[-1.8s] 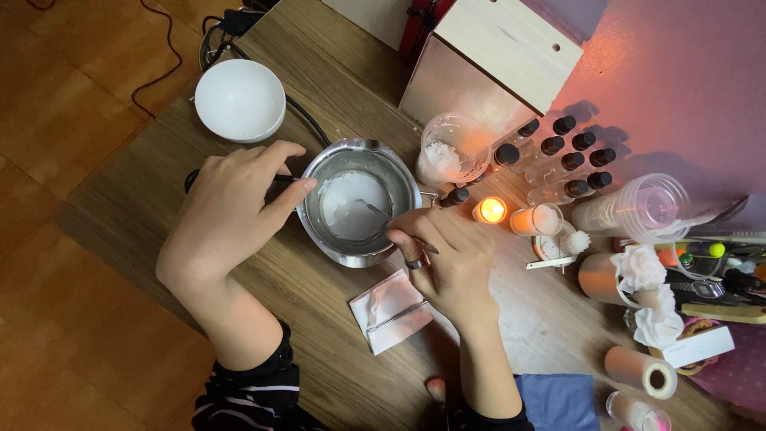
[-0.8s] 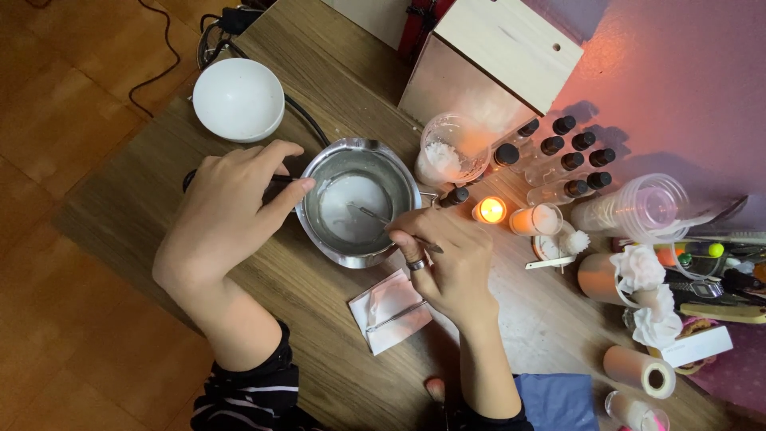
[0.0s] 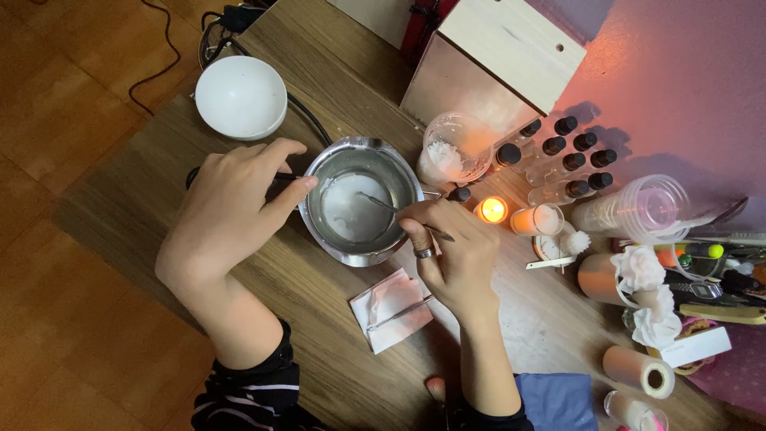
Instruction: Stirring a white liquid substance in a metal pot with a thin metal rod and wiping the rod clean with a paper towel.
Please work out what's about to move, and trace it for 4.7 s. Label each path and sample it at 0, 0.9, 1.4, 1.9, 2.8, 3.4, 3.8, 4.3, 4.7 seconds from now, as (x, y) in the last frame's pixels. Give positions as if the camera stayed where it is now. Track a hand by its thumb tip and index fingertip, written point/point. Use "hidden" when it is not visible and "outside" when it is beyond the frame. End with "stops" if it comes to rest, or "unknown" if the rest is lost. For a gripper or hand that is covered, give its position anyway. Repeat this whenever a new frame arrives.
thin metal stirring rod: (402, 214) (401, 212) (403, 211) (407, 209) (395, 204) (383, 208) (381, 214) (415, 200) (414, 214)
left hand: (312, 178)/(305, 157) (313, 178)/(306, 159) (312, 178)/(306, 159) (311, 178)/(305, 159) (282, 175)/(305, 162) (288, 177)/(311, 170) (293, 177)/(312, 170) stops
right hand: (410, 220)/(402, 225) (409, 216)/(402, 223) (409, 215)/(407, 225) (414, 213)/(412, 223) (411, 212)/(396, 208) (401, 216)/(388, 214) (394, 224)/(384, 223) (443, 215)/(431, 212) (423, 220)/(416, 220)

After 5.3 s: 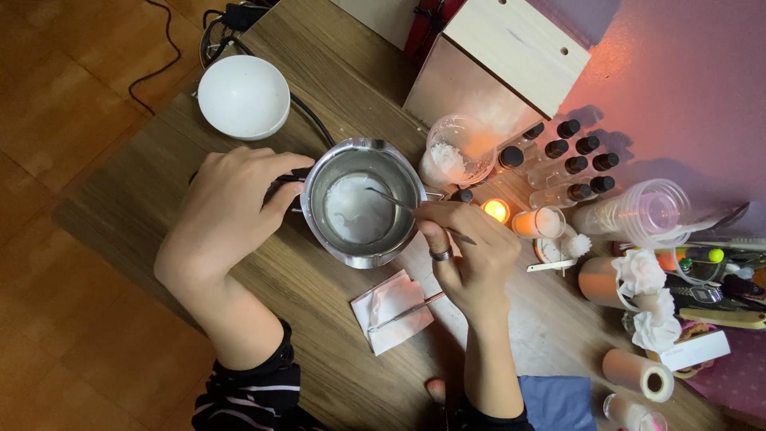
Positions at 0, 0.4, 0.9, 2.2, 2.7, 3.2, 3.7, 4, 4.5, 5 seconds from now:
thin metal stirring rod: (416, 213) (415, 225) (410, 235) (421, 228) (404, 232) (405, 232) (403, 234) (405, 234) (406, 235) (421, 216)
right hand: (431, 221)/(418, 222) (433, 226)/(418, 230) (424, 234)/(413, 240) (437, 231)/(421, 232) (418, 237)/(407, 240) (418, 233)/(407, 242) (415, 236)/(406, 244) (416, 234)/(408, 243) (415, 234)/(408, 245) (438, 223)/(420, 223)

